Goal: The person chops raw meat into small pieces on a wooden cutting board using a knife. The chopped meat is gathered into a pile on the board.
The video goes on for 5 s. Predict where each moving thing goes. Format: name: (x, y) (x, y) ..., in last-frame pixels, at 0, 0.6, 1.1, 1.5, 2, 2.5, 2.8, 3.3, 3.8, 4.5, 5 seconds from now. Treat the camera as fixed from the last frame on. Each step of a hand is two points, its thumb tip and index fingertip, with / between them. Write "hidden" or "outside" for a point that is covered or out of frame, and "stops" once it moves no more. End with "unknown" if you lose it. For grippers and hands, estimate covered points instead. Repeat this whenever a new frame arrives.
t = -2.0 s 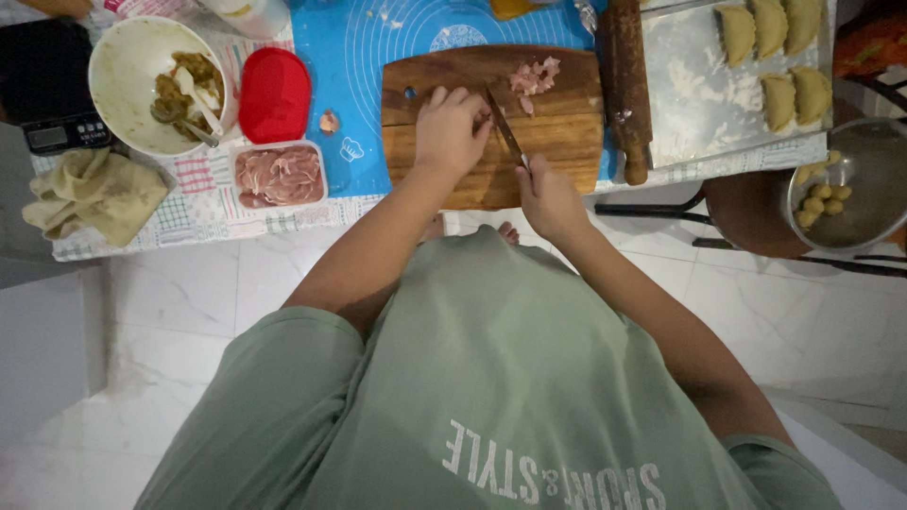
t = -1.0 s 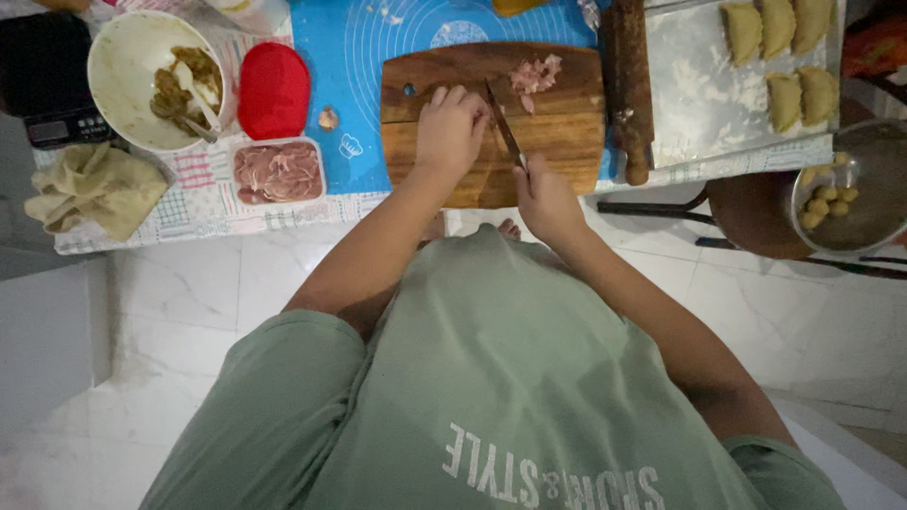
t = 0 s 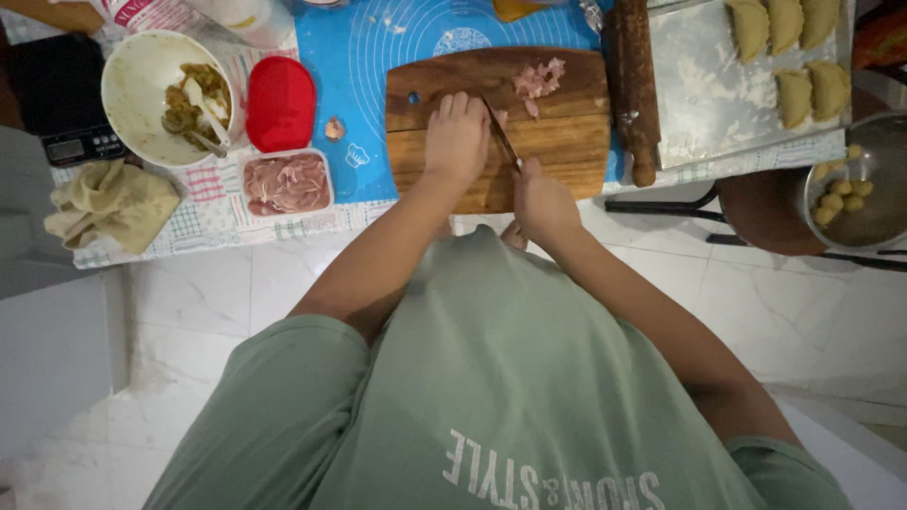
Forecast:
kitchen knife with black handle: (505, 140) (507, 141) (518, 148) (523, 143) (534, 136) (587, 135) (605, 144) (577, 157) (596, 150) (589, 152) (539, 160)
pink raw meat chunk: hidden hidden (455, 138) (455, 138) (455, 138) (455, 138) (455, 138) (455, 138) (455, 138) (463, 147) (470, 153)
small raw meat morsel: (502, 116) (502, 116) (502, 116) (502, 116) (502, 116) (521, 129) (527, 134) (537, 143) hidden hidden hidden
left hand: (485, 124)/(480, 117) (483, 125)/(477, 116) (370, 107)/(367, 106) (337, 118)/(336, 115) (406, 123)/(410, 103) (513, 132)/(515, 122) (530, 135)/(534, 127) (528, 156)/(526, 135) (538, 139)/(543, 104) (525, 114)/(531, 84) (473, 168)/(470, 155)
right hand: (516, 177)/(531, 180) (522, 178)/(534, 178) (531, 184)/(542, 183) (536, 178)/(552, 181) (543, 170)/(554, 179) (589, 177)/(594, 182) (605, 186)/(610, 191) (587, 195)/(596, 201) (599, 192)/(604, 197) (594, 191)/(600, 198) (555, 194)/(564, 200)

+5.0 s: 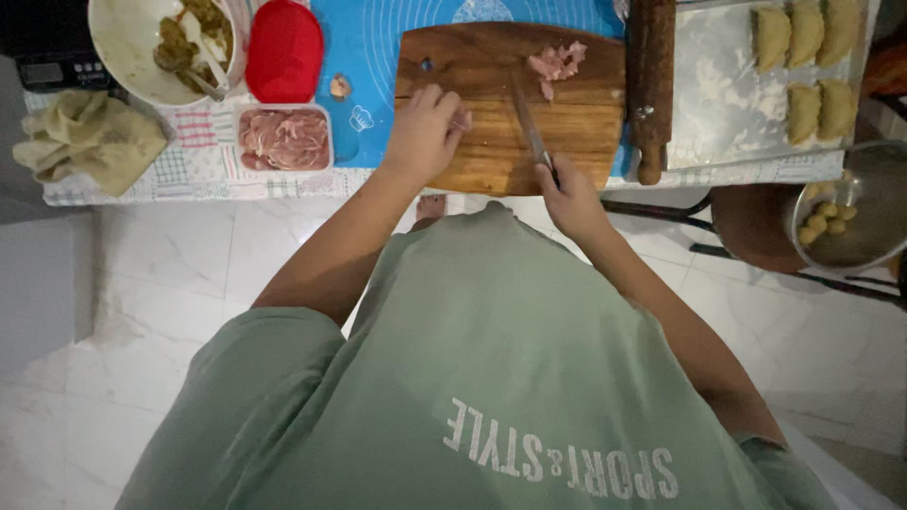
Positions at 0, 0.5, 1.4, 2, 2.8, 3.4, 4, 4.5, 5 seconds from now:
kitchen knife with black handle: (530, 130) (536, 114) (544, 124) (531, 85) (540, 68) (551, 63) (520, 129) (513, 144) (510, 133)
pink raw meat chunk: (462, 120) (492, 110) (471, 107) (515, 119) (522, 107) (517, 102) (508, 124) stops
left hand: (463, 128)/(462, 114) (490, 100)/(491, 98) (480, 104)/(466, 102) (506, 124)/(506, 124) (507, 106)/(507, 110) (502, 103)/(505, 104) (510, 118)/(497, 119) (499, 137)/(500, 121) (497, 138)/(503, 121)
right hand: (542, 167)/(551, 175) (540, 157)/(546, 172) (548, 163)/(553, 175) (516, 124)/(518, 129) (522, 116)/(527, 112) (527, 111)/(531, 110) (527, 165)/(535, 160) (519, 194)/(532, 186) (510, 191)/(528, 176)

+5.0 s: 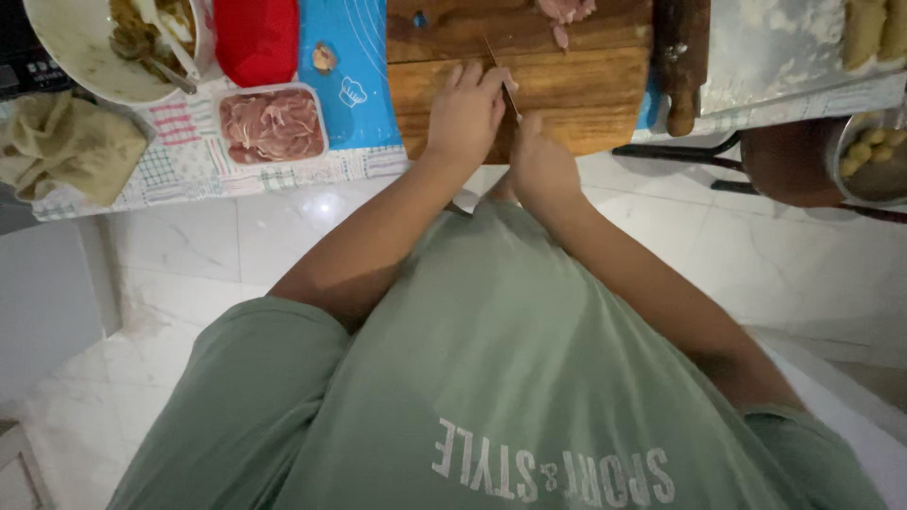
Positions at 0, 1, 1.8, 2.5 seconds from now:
kitchen knife with black handle: (509, 92) (556, 75) (610, 82) (551, 92)
pink raw meat chunk: (506, 79) (486, 90) (459, 76) (520, 70)
left hand: (495, 101)/(501, 80) (477, 93)/(470, 79) (566, 81)/(566, 62) (512, 87)/(517, 75)
right hand: (514, 159)/(532, 139) (562, 121)/(578, 120) (609, 127)/(599, 140) (567, 134)/(577, 134)

